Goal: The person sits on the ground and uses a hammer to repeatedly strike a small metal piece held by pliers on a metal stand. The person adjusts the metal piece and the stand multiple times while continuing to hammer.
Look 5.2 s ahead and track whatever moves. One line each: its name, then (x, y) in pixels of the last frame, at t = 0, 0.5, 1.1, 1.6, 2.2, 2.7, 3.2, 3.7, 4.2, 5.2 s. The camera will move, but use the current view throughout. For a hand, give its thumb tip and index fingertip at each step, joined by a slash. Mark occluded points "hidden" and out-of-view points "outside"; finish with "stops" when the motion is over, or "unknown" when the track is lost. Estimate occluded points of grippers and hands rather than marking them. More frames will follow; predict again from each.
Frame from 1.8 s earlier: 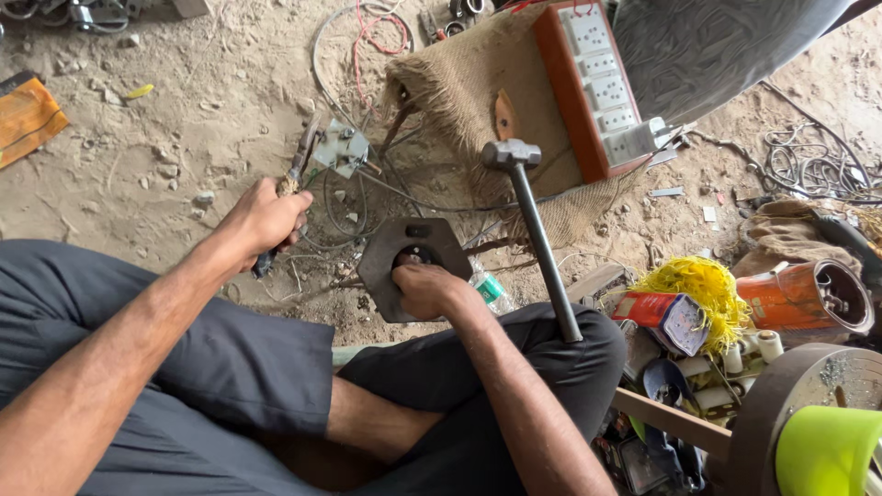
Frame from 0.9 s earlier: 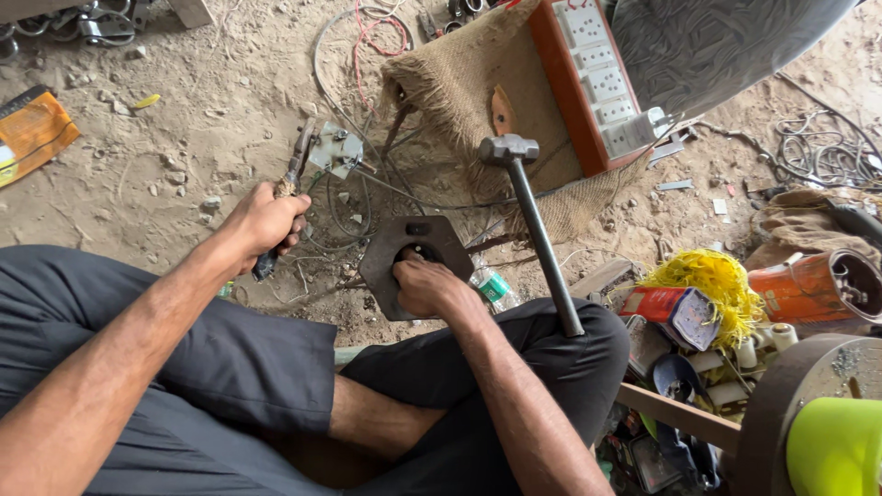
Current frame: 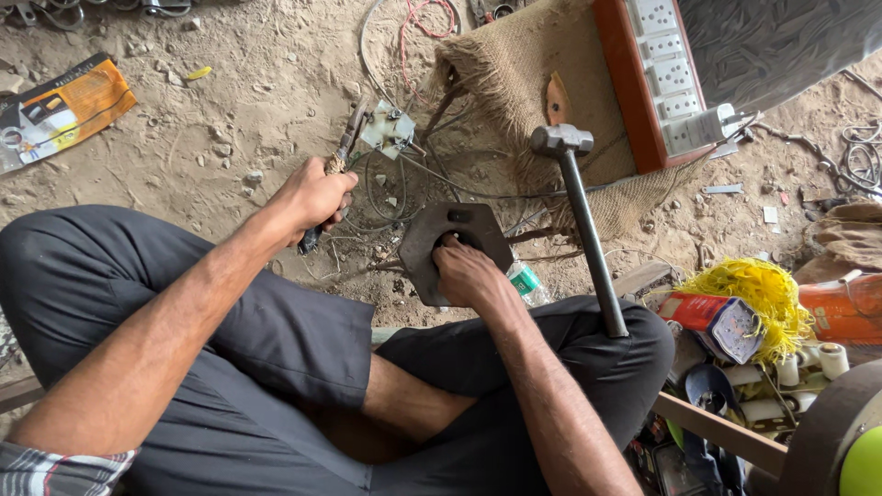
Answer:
steel hammer with dark handle: (580, 205) (580, 205) (580, 205) (580, 205) (578, 199) (571, 171) (499, 217) (492, 229) (499, 227) (477, 232)
pliers with wrapped handle: (336, 163) (338, 162) (339, 163) (331, 168) (346, 164) (356, 167) (354, 175) stops
small square metal plate piece: (387, 130) (388, 128) (391, 128) (380, 132) (392, 130) (402, 145) (393, 173) (392, 169) (390, 173) (386, 177)
left hand: (354, 174)/(341, 199) (355, 173)/(345, 188) (356, 173)/(345, 195) (348, 180)/(337, 209) (355, 182)/(340, 205) (357, 185)/(348, 185) (338, 197)/(333, 207) (331, 198)/(326, 206) stops
right hand: (447, 273)/(442, 265) (450, 276)/(444, 272) (452, 274)/(448, 270) (469, 284)/(424, 257) (556, 189)/(555, 163) (562, 201)/(576, 197) (495, 233)/(506, 223) (484, 245)/(502, 236) (486, 244)/(500, 236) (467, 248)/(476, 234)

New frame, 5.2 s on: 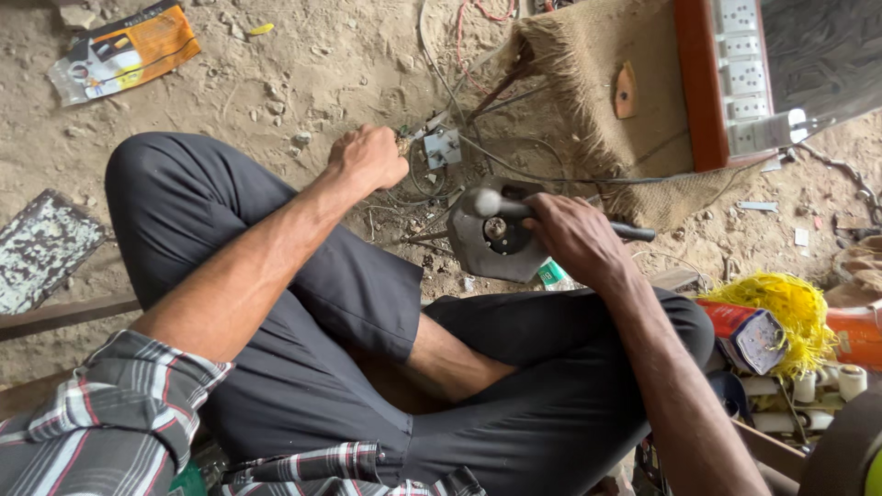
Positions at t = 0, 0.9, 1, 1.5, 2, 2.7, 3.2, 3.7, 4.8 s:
steel hammer with dark handle: (526, 211) (537, 206) (534, 209) (551, 213) (550, 214) (543, 207) stops
right hand: (525, 221)/(533, 209) (531, 217)/(542, 206) (530, 217)/(540, 205) (553, 223)/(564, 203) (552, 224)/(561, 212) (538, 219)/(548, 206) (538, 216)/(545, 203) (536, 218)/(545, 206) (536, 215)/(555, 211)

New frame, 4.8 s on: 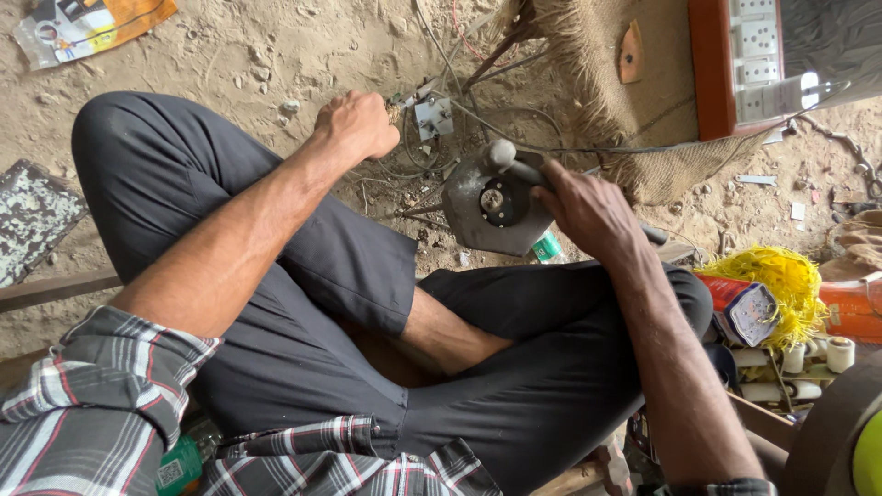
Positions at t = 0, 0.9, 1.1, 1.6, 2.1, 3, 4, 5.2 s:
steel hammer with dark handle: (537, 178) (517, 202) (531, 177) (532, 185) (533, 180) (505, 194) (534, 190) (553, 176)
pliers with wrapped handle: (397, 109) (395, 108) (394, 108) (397, 110) (397, 106) (395, 110) (403, 96) (429, 151)
small square metal plate piece: (434, 118) (432, 121) (432, 120) (434, 118) (436, 119) (431, 123) (447, 100) (471, 169)
left hand: (368, 133)/(365, 139) (368, 137)/(361, 140) (366, 135)/(360, 139) (367, 137)/(363, 141) (369, 136)/(365, 140) (368, 136)/(359, 141) (383, 123)/(372, 135) (405, 166)/(384, 181)
right hand: (533, 191)/(553, 187) (509, 211)/(528, 201) (520, 188)/(538, 179) (521, 197)/(539, 190) (521, 194)/(538, 184) (493, 202)/(514, 194) (518, 200)/(537, 204) (534, 178)/(552, 180)

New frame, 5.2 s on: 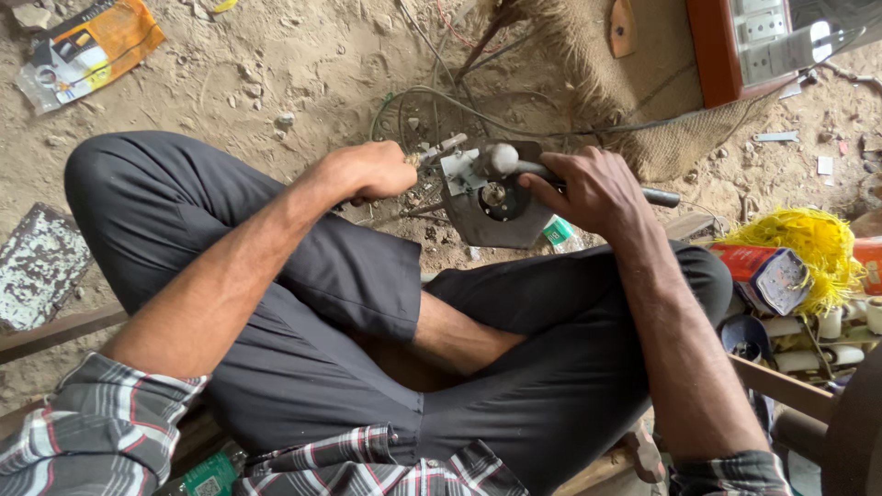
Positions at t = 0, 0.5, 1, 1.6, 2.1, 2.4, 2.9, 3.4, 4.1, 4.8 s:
steel hammer with dark handle: (544, 171) (567, 147) (541, 172) (537, 155) (524, 174) (546, 154) (518, 176) (527, 176) stops
small square metal plate piece: (463, 171) (466, 175) (467, 176) (458, 164) (455, 153) (461, 179) stops
left hand: (396, 175)/(377, 192) (402, 179)/(383, 199) (406, 179)/(391, 197) (396, 170)/(388, 187) (393, 164)/(379, 184) (393, 179)/(379, 195) (397, 181)/(382, 187) (393, 186)/(381, 187) (392, 187)/(381, 191) (402, 194)/(403, 182)
right hand: (525, 175)/(545, 175) (545, 165)/(552, 171) (523, 178)/(538, 179) (516, 163)/(533, 166) (505, 186)/(537, 189) (521, 161)/(538, 155) (500, 186)/(527, 191) (513, 187)/(537, 191) stops

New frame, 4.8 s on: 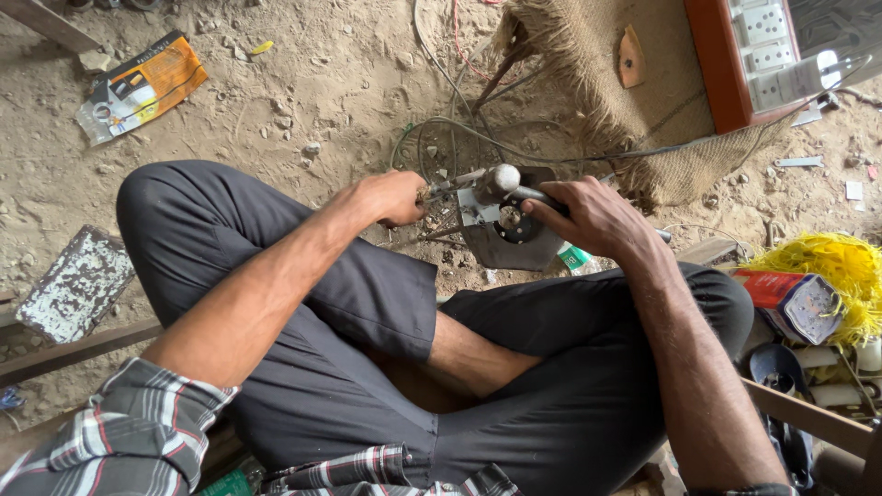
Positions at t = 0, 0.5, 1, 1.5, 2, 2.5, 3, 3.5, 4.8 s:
pliers with wrapped handle: (433, 193) (429, 177) (428, 176) (431, 176) (437, 185) (428, 182) (414, 174) (396, 169) (391, 170)
small square metal plate piece: (477, 205) (473, 196) (474, 189) (476, 187) (481, 201) (473, 198) (455, 186) (438, 178) (433, 177)
left hand: (419, 214)/(420, 203) (410, 194)/(395, 202) (411, 199)/(395, 204) (410, 199)/(398, 205) (418, 206)/(402, 212) (406, 203)/(390, 211) (406, 196)/(390, 195) (395, 189)/(381, 192) (390, 189)/(377, 190)
right hand: (526, 207)/(546, 209) (527, 203)/(554, 207) (524, 205)/(545, 205) (518, 222)/(543, 220) (521, 207)/(543, 208) (525, 189)/(551, 198) (526, 201)/(550, 204) (517, 199)/(536, 197) (515, 198)/(535, 199)

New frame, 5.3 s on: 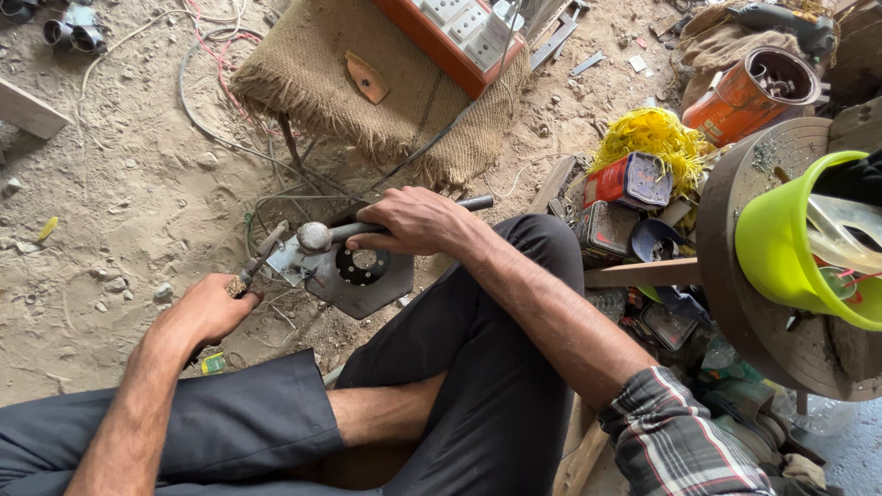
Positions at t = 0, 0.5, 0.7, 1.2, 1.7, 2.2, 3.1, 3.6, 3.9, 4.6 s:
steel hammer with dark handle: (361, 229) (360, 228) (361, 229) (361, 226) (363, 226) (374, 188) (373, 226) stops
pliers with wrapped handle: (245, 278) (244, 278) (244, 280) (244, 277) (247, 277) (264, 268) (278, 270) (268, 274) stops
small square metal plate piece: (291, 260) (289, 259) (290, 261) (290, 258) (291, 259) (318, 251) (329, 255) (321, 258) stops
left hand: (255, 296)/(245, 301) (256, 294)/(245, 303) (257, 296)/(248, 303) (257, 294)/(246, 302) (255, 296)/(243, 306) (260, 297)/(256, 308) (283, 290)/(277, 295) (281, 291)/(273, 290) stops
right hand: (350, 248)/(382, 235) (351, 246)/(387, 235) (351, 248)/(388, 235) (352, 246)/(389, 233) (352, 245)/(385, 230) (361, 207)/(369, 188) (365, 246)/(385, 231) stops

